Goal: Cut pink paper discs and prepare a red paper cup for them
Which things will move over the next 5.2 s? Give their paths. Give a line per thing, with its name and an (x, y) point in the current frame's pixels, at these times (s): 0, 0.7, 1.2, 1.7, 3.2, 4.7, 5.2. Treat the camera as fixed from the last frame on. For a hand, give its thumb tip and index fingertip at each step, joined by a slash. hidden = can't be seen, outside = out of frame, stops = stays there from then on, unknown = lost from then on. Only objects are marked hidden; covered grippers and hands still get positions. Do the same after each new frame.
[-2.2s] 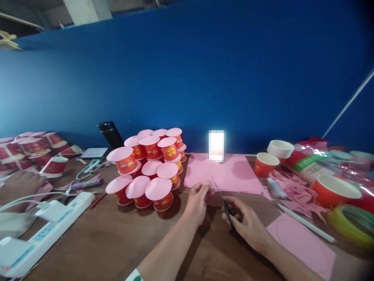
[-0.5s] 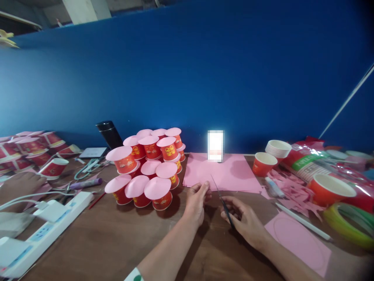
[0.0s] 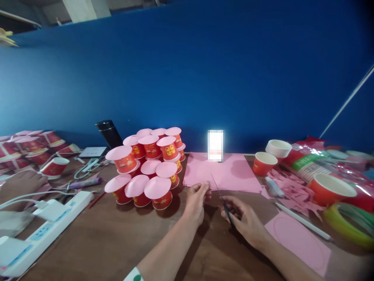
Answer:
pink paper disc: (209, 173) (209, 173) (209, 174) (209, 174) (200, 170) (213, 173) (213, 173)
black-handled scissors: (224, 204) (224, 206) (225, 206) (224, 204) (230, 204) (298, 226) (326, 231)
left hand: (210, 181)/(208, 186) (210, 181)/(209, 187) (209, 182)/(208, 186) (209, 182)/(206, 186) (199, 178)/(196, 180) (209, 184)/(205, 182) (209, 184)/(205, 181)
right hand: (223, 211)/(219, 199) (223, 209)/(220, 201) (222, 208)/(219, 201) (222, 209)/(219, 203) (235, 212)/(232, 206) (309, 239)/(301, 228) (341, 244)/(339, 245)

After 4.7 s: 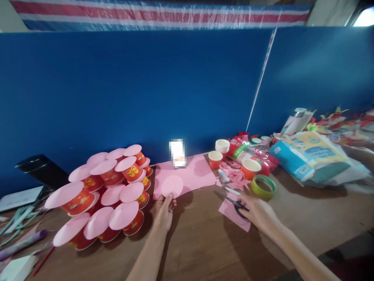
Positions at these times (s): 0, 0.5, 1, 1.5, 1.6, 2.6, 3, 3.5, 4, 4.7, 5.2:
pink paper disc: (172, 186) (172, 187) (173, 186) (172, 187) (173, 187) (177, 220) (175, 226) (175, 213) stops
black-handled scissors: (234, 203) (248, 199) (253, 201) (253, 200) (254, 200) (257, 203) stops
white pen: (235, 192) (235, 192) (235, 192) (235, 192) (235, 192) (232, 194) (200, 216) (192, 194) (192, 210) (187, 228) (192, 231)
left hand: (173, 194)/(171, 192) (174, 195)/(171, 192) (173, 195)/(171, 193) (173, 194)/(171, 193) (173, 194)/(171, 193) (177, 226)/(167, 213) (173, 249)/(175, 233) (189, 235)/(182, 211) (187, 212)/(188, 197) (187, 214)/(194, 200) (189, 212)/(190, 204)
right hand: (242, 208)/(238, 202) (257, 203)/(256, 204) (260, 204)/(259, 205) (261, 204)/(260, 204) (262, 203)/(260, 203) (237, 200)/(234, 195) (204, 218)/(202, 216) (191, 200)/(190, 200) (188, 211)/(184, 203) (184, 227)/(177, 221) (185, 230)/(183, 218)

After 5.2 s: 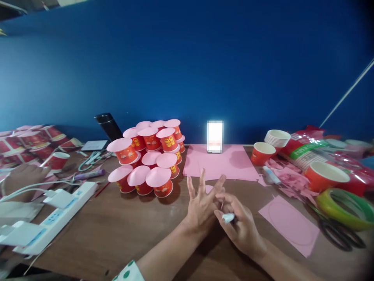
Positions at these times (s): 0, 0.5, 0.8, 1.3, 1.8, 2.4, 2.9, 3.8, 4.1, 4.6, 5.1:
white pen: (228, 217) (220, 213) (225, 215) (223, 210) (222, 214) (234, 191) (229, 181) (228, 188) (229, 189) (233, 185) (232, 181)
left hand: (223, 197)/(225, 189) (223, 202)/(227, 192) (225, 205)/(227, 198) (214, 196)/(213, 198) (214, 201)/(212, 204) (210, 193)/(212, 186) (214, 192)/(211, 174) (206, 189)/(203, 189) (207, 190)/(203, 196) (212, 183)/(208, 185) (210, 188)/(213, 184)
right hand: (218, 213)/(218, 199) (217, 214)/(210, 195) (219, 214)/(217, 207) (215, 210)/(212, 188) (213, 213)/(208, 194) (227, 194)/(226, 184) (229, 191)/(226, 184) (225, 192)/(224, 193) (223, 193)/(225, 197) (227, 190)/(226, 187) (229, 187)/(224, 185)

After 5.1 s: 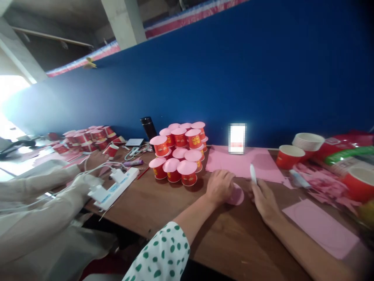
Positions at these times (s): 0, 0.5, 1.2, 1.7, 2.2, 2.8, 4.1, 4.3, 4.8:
white pen: (254, 176) (249, 176) (246, 177) (255, 180) (255, 178) (254, 178) (255, 177) (262, 174) (257, 172)
left hand: (232, 180)/(235, 178) (233, 183)/(238, 183) (255, 205)/(259, 192) (258, 207)/(263, 203) (258, 207)/(267, 198) (257, 209)/(264, 196) (254, 202)/(257, 200) (232, 182)/(231, 183) (235, 192)/(232, 187)
right hand: (250, 181)/(246, 180) (246, 180)/(245, 184) (245, 184)/(243, 184) (244, 186)/(250, 180) (246, 186)/(252, 178) (246, 187)/(252, 176) (247, 183)/(253, 176) (256, 179)/(256, 174) (253, 180)/(252, 170)

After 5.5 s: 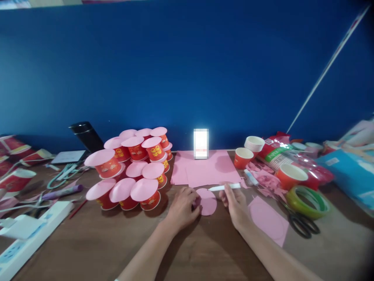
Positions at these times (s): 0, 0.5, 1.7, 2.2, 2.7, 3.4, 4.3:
white pen: (225, 187) (249, 189) (261, 194) hidden hidden (270, 203) (270, 203)
white and blue glue tube: (251, 177) (251, 177) (251, 177) (249, 173) (247, 176) (223, 189) (218, 193)
right hand: (225, 184)/(219, 185) (255, 189)/(245, 181) (266, 187)/(260, 183) (249, 178)/(251, 173) (250, 182)/(247, 178) (228, 191)/(224, 188) (220, 193)/(218, 191)

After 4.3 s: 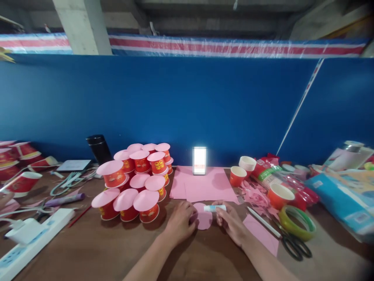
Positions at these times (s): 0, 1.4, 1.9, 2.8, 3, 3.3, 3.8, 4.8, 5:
white and blue glue tube: (215, 208) (215, 205) (210, 212) (204, 218) (204, 220) (203, 219) (203, 219) (207, 216) (204, 219)
right hand: (217, 207)/(215, 206) (219, 202)/(214, 203) (211, 214)/(209, 212) (204, 222)/(203, 218) (204, 224)/(202, 220) (203, 223)/(202, 220) (203, 222)/(204, 223) (208, 218)/(208, 217) (205, 222)/(204, 219)

